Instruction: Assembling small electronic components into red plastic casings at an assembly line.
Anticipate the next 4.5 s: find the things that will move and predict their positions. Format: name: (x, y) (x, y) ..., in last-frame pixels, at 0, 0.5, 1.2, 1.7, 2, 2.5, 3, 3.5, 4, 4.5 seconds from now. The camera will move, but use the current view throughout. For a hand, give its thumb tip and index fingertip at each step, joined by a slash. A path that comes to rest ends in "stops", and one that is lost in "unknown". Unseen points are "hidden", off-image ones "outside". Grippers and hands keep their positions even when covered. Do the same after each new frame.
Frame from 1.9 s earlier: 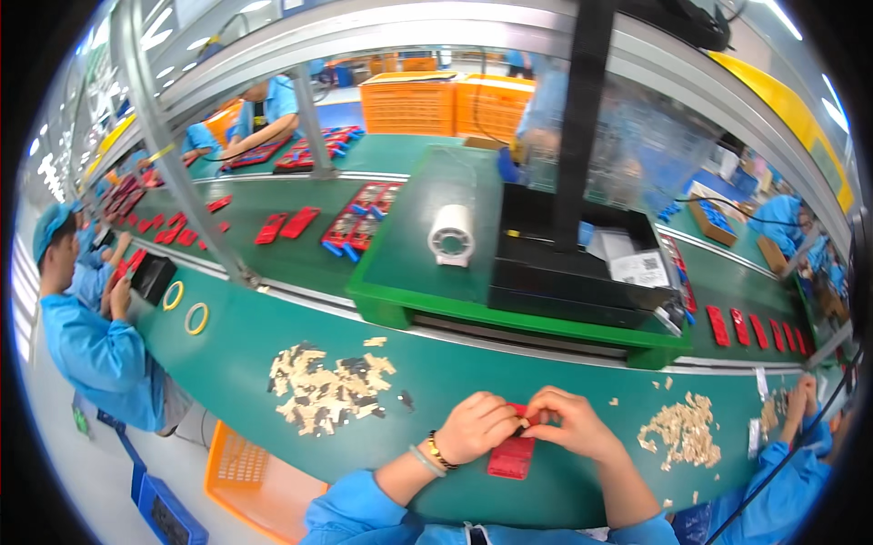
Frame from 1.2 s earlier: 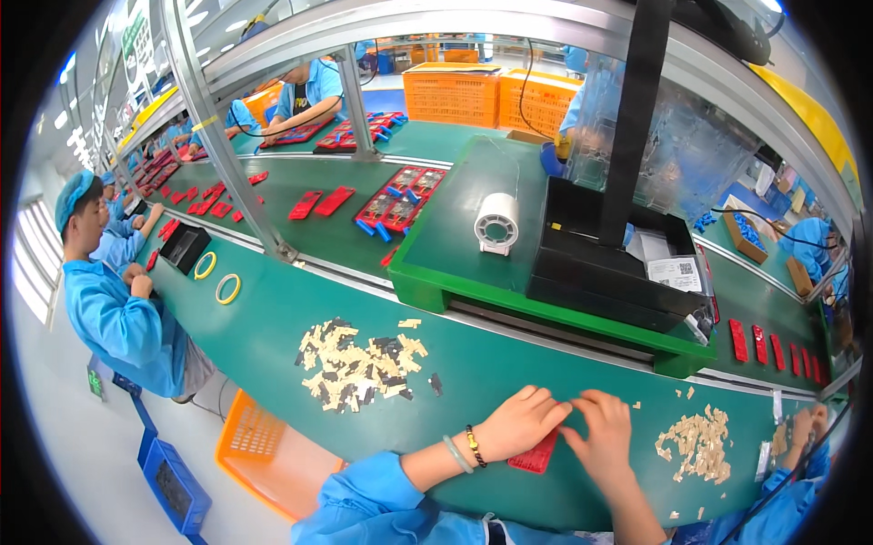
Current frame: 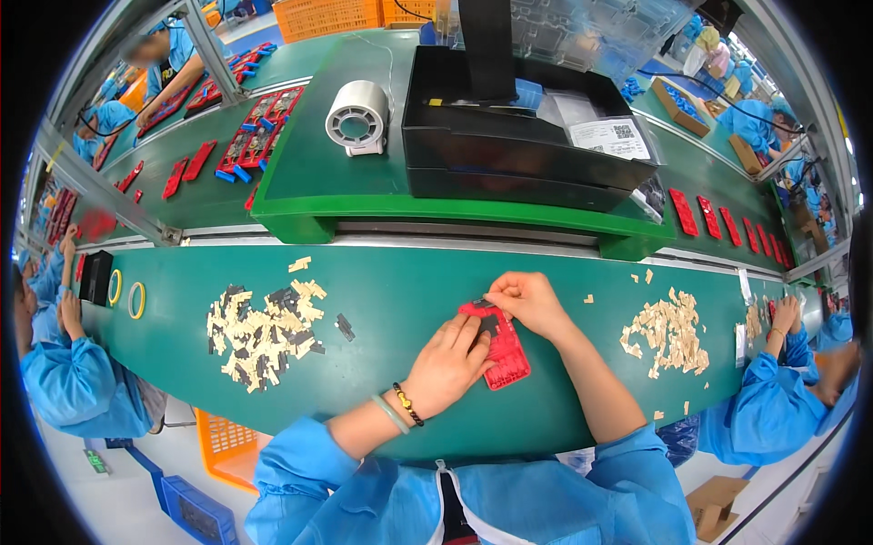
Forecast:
red plastic casing: hidden hidden hidden hidden hidden hidden hidden hidden (592, 313) (477, 339)
small black adhesive piece: hidden hidden hidden hidden hidden hidden hidden hidden (350, 329) (490, 329)
left hand: (490, 365)/(488, 336) (486, 361)/(486, 335) (480, 358)/(478, 324) (483, 355)/(483, 324) (490, 340)/(491, 318) (486, 318)/(493, 297) (346, 329)/(343, 299) (341, 321)/(339, 294) (345, 328)/(340, 320) (475, 354)/(490, 338)
right hand: (487, 297)/(492, 299) (486, 302)/(489, 303) (495, 319)/(494, 306) (496, 321)/(491, 306) (512, 329)/(513, 310) (490, 388)/(489, 374) (505, 225)/(506, 209) (663, 222)/(665, 213) (560, 371)/(564, 369) (490, 333)/(485, 324)

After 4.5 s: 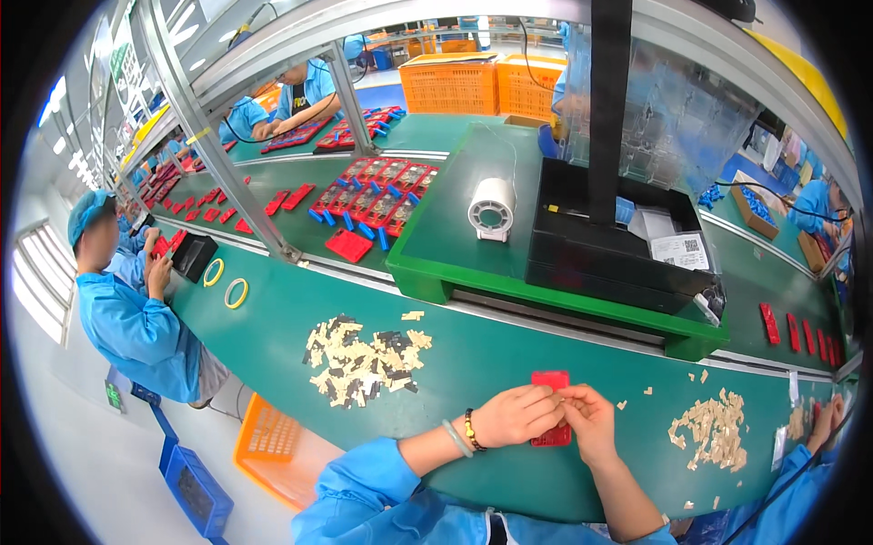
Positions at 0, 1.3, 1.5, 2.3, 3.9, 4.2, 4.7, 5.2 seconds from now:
small black adhesive piece: (562, 401) (559, 420) (559, 423) hidden (547, 373) (545, 377) (556, 373) hidden
left hand: (545, 419)/(561, 406) (545, 420)/(546, 412) (546, 424)/(552, 416) (546, 409)/(551, 395) (549, 420)/(557, 394) (550, 420)/(556, 397) (554, 417)/(558, 383) (561, 394)/(562, 379)
right hand: (561, 404)/(558, 396) (572, 413)/(576, 400) (554, 431)/(561, 423) (600, 411)/(609, 403) (552, 370)/(556, 372) (552, 375)/(557, 376) (560, 386)/(561, 377) (547, 455)/(549, 439)

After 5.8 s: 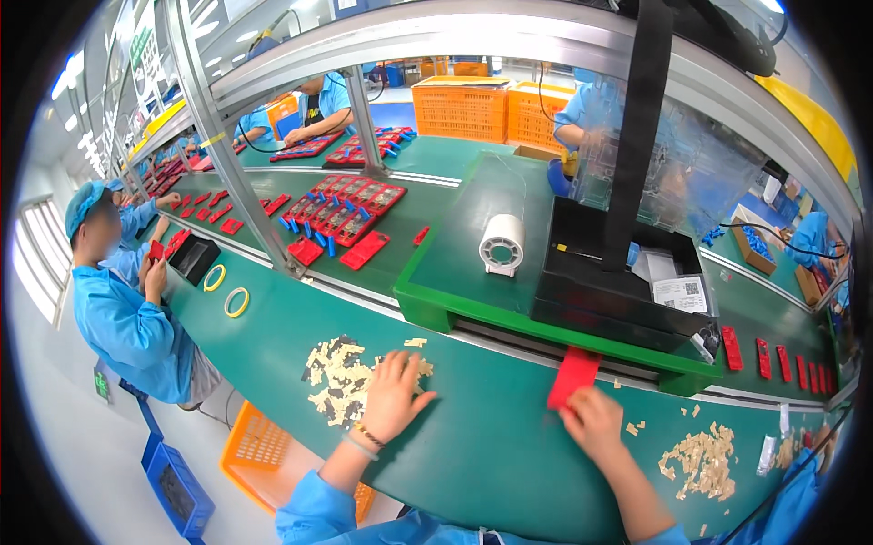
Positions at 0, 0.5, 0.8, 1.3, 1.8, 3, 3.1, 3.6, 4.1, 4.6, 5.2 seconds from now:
red plastic casing: (731, 349) (731, 349) (731, 349) (731, 352) (578, 438) (548, 437) stops
small black adhesive piece: hidden hidden hidden hidden hidden (553, 468) (548, 446) (538, 448) hidden hidden (543, 402)
left hand: (431, 394)/(418, 356) (404, 391)/(400, 371) (381, 380)/(381, 368) (362, 369)/(357, 368) (367, 363)/(368, 360) (545, 473)/(545, 469) (539, 452)/(540, 447) (534, 452)/(537, 447) (527, 426)/(544, 411) (511, 412)/(531, 395) (529, 444)/(540, 423)
right hand: (562, 412)/(571, 402) (684, 429)/(683, 417) (726, 398)/(726, 384) (727, 373)/(728, 366) (560, 474)/(558, 471) (571, 427)/(571, 425) (581, 423)/(587, 414) (537, 458)/(554, 449) (550, 433)/(554, 415) (535, 422)/(549, 403) (553, 399)/(556, 403)

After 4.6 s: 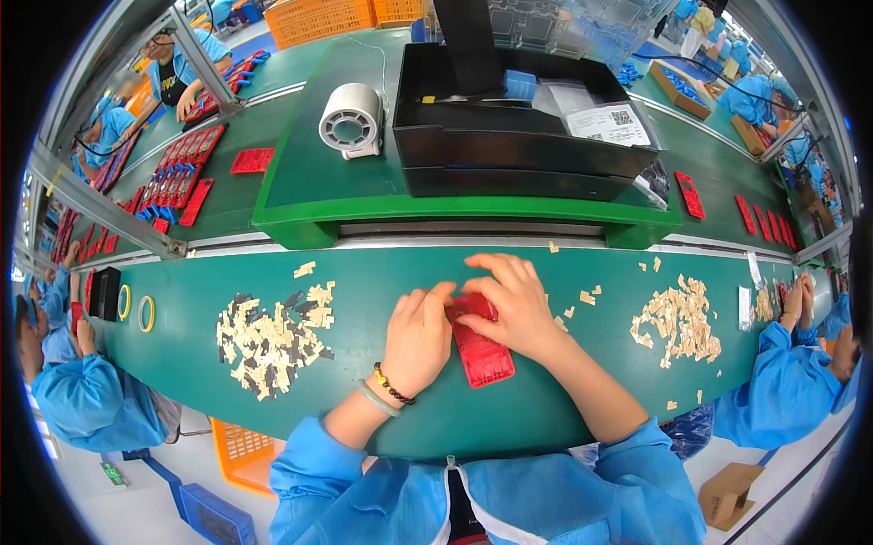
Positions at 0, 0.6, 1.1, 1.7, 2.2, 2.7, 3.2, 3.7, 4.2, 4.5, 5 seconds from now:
small black adhesive piece: hidden hidden hidden hidden hidden hidden hidden hidden hidden (396, 311) (476, 311)
left hand: (435, 311)/(450, 286) (471, 341)/(474, 315) (486, 355)/(478, 326) (480, 352)/(475, 319) (478, 328)/(476, 297) (449, 323)/(443, 287) (304, 294)/(298, 277) (297, 291)/(290, 285) (282, 291)/(276, 268) (391, 296)/(395, 281) (270, 208)/(241, 190)
right hand: (467, 314)/(476, 288) (482, 281)/(488, 284) (475, 296)/(482, 297) (472, 304)/(479, 299) (488, 363)/(487, 338) (499, 386)/(495, 374) (540, 311)/(546, 262) (580, 205)/(585, 186) (507, 365)/(502, 354) (449, 332)/(438, 299) (479, 302)/(475, 297)

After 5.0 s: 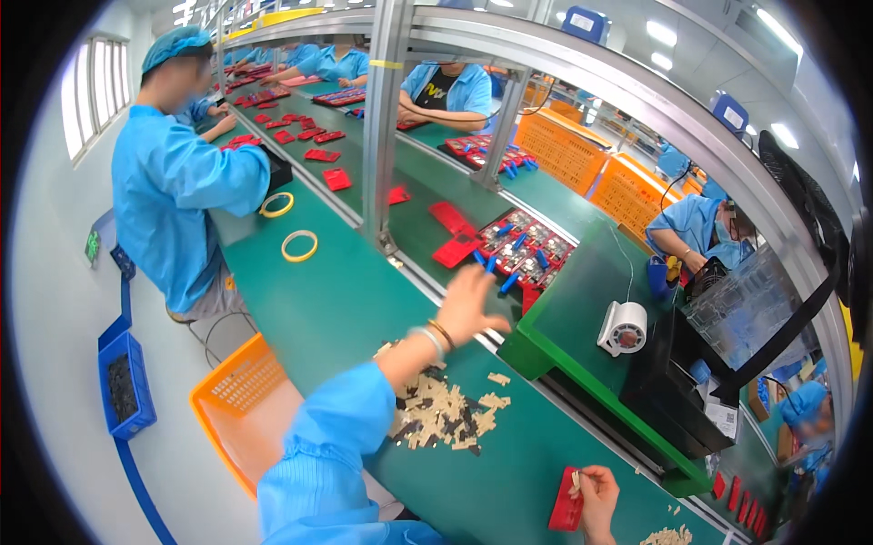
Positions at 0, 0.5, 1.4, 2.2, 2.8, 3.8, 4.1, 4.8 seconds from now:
left hand: (496, 309)/(490, 276) (484, 320)/(492, 301) (560, 464)/(560, 462) (575, 485)/(574, 484) (574, 500)/(578, 497) (570, 496)/(579, 489) (566, 495)/(588, 474) (638, 529)/(642, 503)
right hand: (580, 478)/(581, 473) (584, 487)/(589, 481) (615, 437)/(626, 424) (593, 482)/(600, 475) (583, 495)/(584, 489) (569, 517)/(583, 510) (581, 505)/(592, 501) (709, 508)/(729, 483)

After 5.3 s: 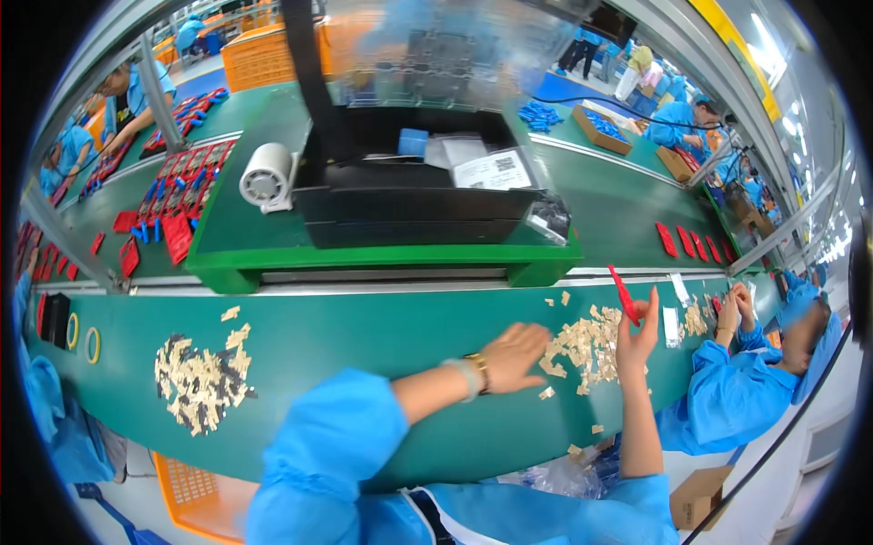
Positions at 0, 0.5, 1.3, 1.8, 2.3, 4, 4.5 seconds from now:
red plastic casing: (623, 296) (409, 381) (429, 384) (429, 386) (433, 385) hidden hidden
red plastic casing: (666, 240) (666, 240) (666, 240) (666, 240) (666, 240) (666, 240) (641, 240)
small black adhesive piece: hidden (387, 417) (422, 352) (418, 354) (427, 351) hidden hidden
left hand: (540, 380)/(544, 338) (377, 395)/(388, 361) (431, 400)/(420, 369) (427, 400)/(420, 373) (430, 390)/(428, 359) (190, 366)/(188, 359) (174, 372)/(167, 358)
right hand: (623, 317)/(648, 286) (418, 439)/(410, 430) (426, 346)/(431, 348) (424, 349)/(428, 350) (445, 363)/(445, 351) (645, 285)/(651, 264) (632, 265)/(636, 258)

